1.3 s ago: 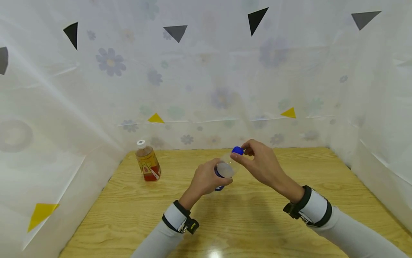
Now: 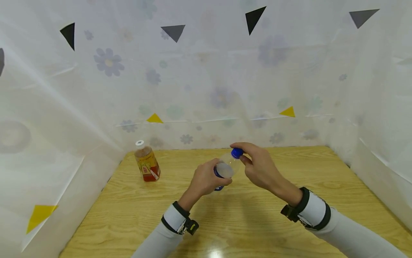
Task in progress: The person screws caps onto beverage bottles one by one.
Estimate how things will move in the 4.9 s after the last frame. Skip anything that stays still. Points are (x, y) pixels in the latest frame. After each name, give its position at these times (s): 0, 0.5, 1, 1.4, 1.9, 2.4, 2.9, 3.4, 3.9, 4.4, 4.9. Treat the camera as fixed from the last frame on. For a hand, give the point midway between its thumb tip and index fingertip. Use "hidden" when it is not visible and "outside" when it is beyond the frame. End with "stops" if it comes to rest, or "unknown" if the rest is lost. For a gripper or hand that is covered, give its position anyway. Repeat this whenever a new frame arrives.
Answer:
clear bottle with blue label: (224, 171) (223, 171) (223, 171) (223, 172) (223, 172) (224, 172) (224, 172) (224, 171) (224, 172) (195, 145) (167, 148)
blue bottle cap: (237, 153) (236, 152) (236, 152) (237, 153) (236, 153) (238, 154) (238, 153) (237, 153) (237, 153) (197, 123) (161, 128)
left hand: (230, 172) (229, 173) (230, 173) (229, 174) (229, 173) (230, 174) (230, 175) (230, 174) (229, 174) (200, 146) (171, 146)
right hand: (239, 151) (236, 153) (236, 153) (236, 151) (238, 153) (238, 154) (238, 155) (237, 155) (235, 154) (239, 157) (243, 166)

